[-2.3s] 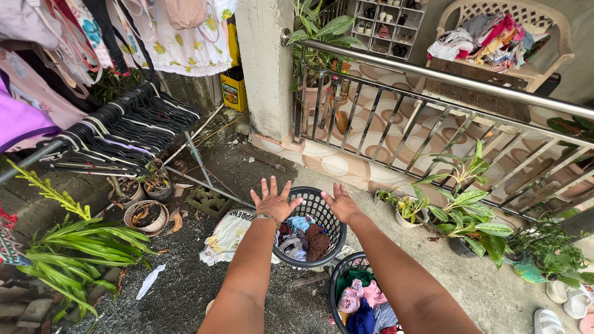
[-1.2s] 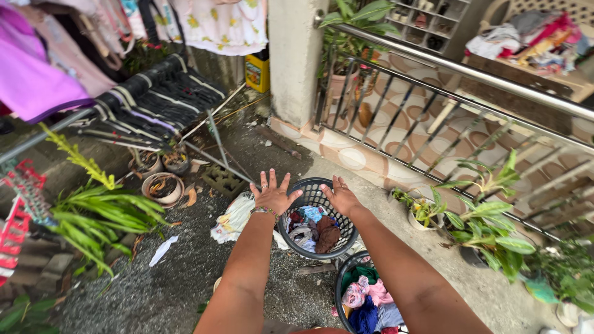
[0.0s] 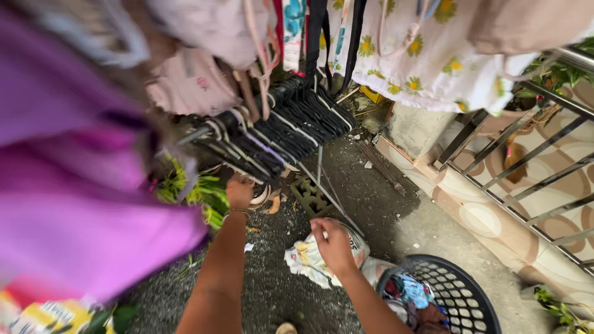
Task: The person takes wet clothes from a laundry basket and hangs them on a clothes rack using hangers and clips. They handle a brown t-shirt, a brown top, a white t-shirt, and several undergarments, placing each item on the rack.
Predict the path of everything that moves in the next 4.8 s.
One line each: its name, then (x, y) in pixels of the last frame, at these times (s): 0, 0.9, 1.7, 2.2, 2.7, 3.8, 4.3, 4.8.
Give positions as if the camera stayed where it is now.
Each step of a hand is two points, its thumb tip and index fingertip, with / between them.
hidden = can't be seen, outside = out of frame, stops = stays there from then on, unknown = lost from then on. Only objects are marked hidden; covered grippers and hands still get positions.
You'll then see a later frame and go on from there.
black plastic hanger: (238, 171) (278, 232) outside outside (537, 326) outside hidden outside
brown crew-neck t-shirt: (431, 321) (431, 321) outside outside (485, 321) outside outside outside
left hand: (248, 178)/(236, 184) (298, 247)/(292, 253) outside outside (534, 328)/(545, 321) (574, 331)/(543, 308) outside outside
right hand: (315, 225)/(313, 221) (346, 268)/(347, 258) outside outside outside/(527, 333) outside unknown

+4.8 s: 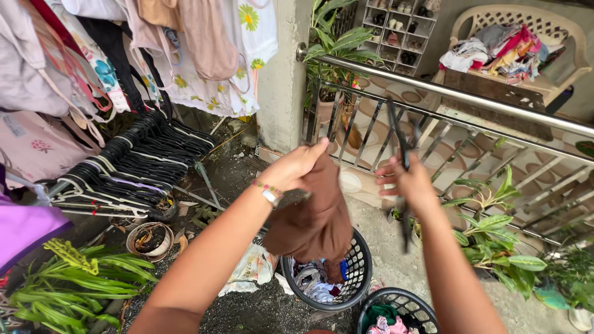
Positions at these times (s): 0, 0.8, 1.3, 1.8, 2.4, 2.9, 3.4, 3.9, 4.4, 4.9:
black plastic hanger: (403, 162) (365, 121) (354, 115) (376, 127) (390, 117) (353, 114) (314, 128) (334, 137) (336, 115) (338, 103)
brown crew-neck t-shirt: (314, 215) (321, 186) (335, 218) (311, 200) (323, 197) (282, 164) (296, 190) (347, 212) (326, 200) (303, 197)
left hand: (326, 139)/(322, 158) (290, 138)/(284, 152) (324, 157)/(317, 151) (324, 125)/(319, 132) (309, 69)/(312, 72) (279, 46)/(284, 51) (225, 110)/(236, 106) (250, 147)/(263, 132) (270, 148)/(267, 129) (217, 119)/(219, 110)
right hand: (393, 159)/(392, 160) (353, 134)/(354, 129) (346, 133)/(343, 128) (368, 133)/(365, 130) (387, 148)/(373, 134) (348, 145)/(329, 138) (332, 144)/(342, 148) (354, 144)/(356, 136) (353, 112)/(356, 110) (359, 100)/(358, 106)

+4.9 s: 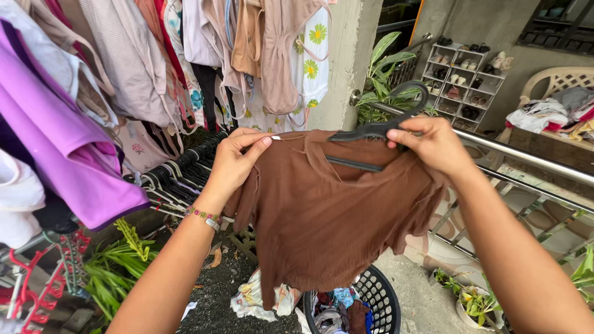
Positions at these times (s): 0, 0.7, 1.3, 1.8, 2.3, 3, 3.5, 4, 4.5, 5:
black plastic hanger: (371, 136) (299, 143) (277, 157) (292, 141) outside outside outside hidden hidden hidden
brown crew-neck t-shirt: (329, 213) (294, 229) (286, 220) (319, 191) (399, 104) (223, 24) (228, 11) (229, 96) stops
reddish-brown V-neck top: (356, 317) (356, 317) (356, 317) (356, 317) (356, 317) (356, 317) (356, 317) (356, 317) (356, 317) (340, 273)
green clip hanger with undergarments: (246, 51) (246, 51) (246, 51) (246, 51) outside outside outside hidden hidden hidden
left hand: (268, 139)/(271, 133) (230, 174)/(223, 166) (198, 196)/(194, 187) (182, 84)/(192, 76) outside outside outside (254, 163)/(263, 154) (335, 265)/(339, 261) (328, 293)/(330, 290)
right hand: (391, 135)/(390, 140) (369, 161)/(364, 148) (362, 169)/(357, 168) (388, 161)/(390, 157) outside outside outside unknown

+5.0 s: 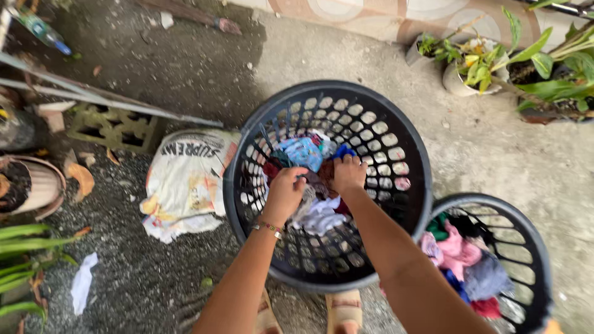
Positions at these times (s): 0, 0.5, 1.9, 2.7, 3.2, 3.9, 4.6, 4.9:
left hand: (303, 180)/(304, 172) (232, 187)/(286, 177) unknown
right hand: (333, 180)/(339, 160) outside unknown

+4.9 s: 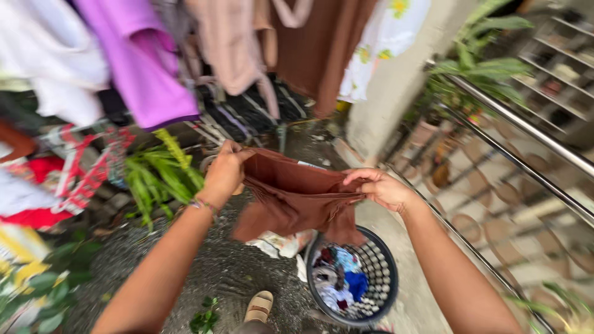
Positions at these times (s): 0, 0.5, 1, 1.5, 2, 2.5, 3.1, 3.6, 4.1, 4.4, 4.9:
reddish-brown V-neck top: (297, 199) (250, 212) (177, 192) (216, 169) (230, 179) (317, 194) (407, 189) (399, 191) (431, 159) (410, 184) (442, 198)
white hanger with red band: hidden hidden hidden hidden (282, 155) (379, 162) (512, 167) (572, 149) (541, 150) outside outside
left hand: (237, 168)/(253, 154) (195, 207)/(200, 179) (207, 177)/(211, 155) (202, 158)/(203, 138) (235, 155)/(244, 137) (321, 150)/(353, 137) (439, 124)/(497, 117) (471, 112)/(535, 107) (481, 57)/(542, 51) (393, 74)/(431, 72) (387, 102)/(419, 100)
right hand: (360, 192)/(345, 182) (296, 182)/(272, 170) (222, 135)/(224, 131) (213, 118)/(215, 113) (284, 168)/(287, 162) (435, 167)/(409, 172) (569, 222)/(506, 215) outside/(578, 240) outside/(547, 207) outside outside

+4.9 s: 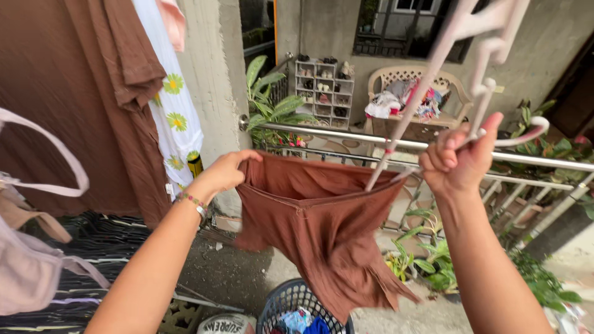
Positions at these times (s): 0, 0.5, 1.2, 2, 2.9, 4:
reddish-brown V-neck top: (320, 223) (324, 235) (359, 259) (358, 253) (348, 244) (286, 219)
white hanger with red band: (436, 116) (375, 146) (366, 197) (379, 193) (384, 154) (307, 155)
left hand: (234, 178)/(256, 162) (251, 179)/(267, 162) (279, 198)/(301, 184) (284, 180)/(285, 178) (285, 184)/(296, 178) (262, 144)/(291, 122)
right hand: (502, 120)/(455, 153) (423, 133)/(414, 159) (376, 160)/(387, 189) (404, 159)/(407, 188) (439, 143)/(420, 171) (352, 194)/(328, 188)

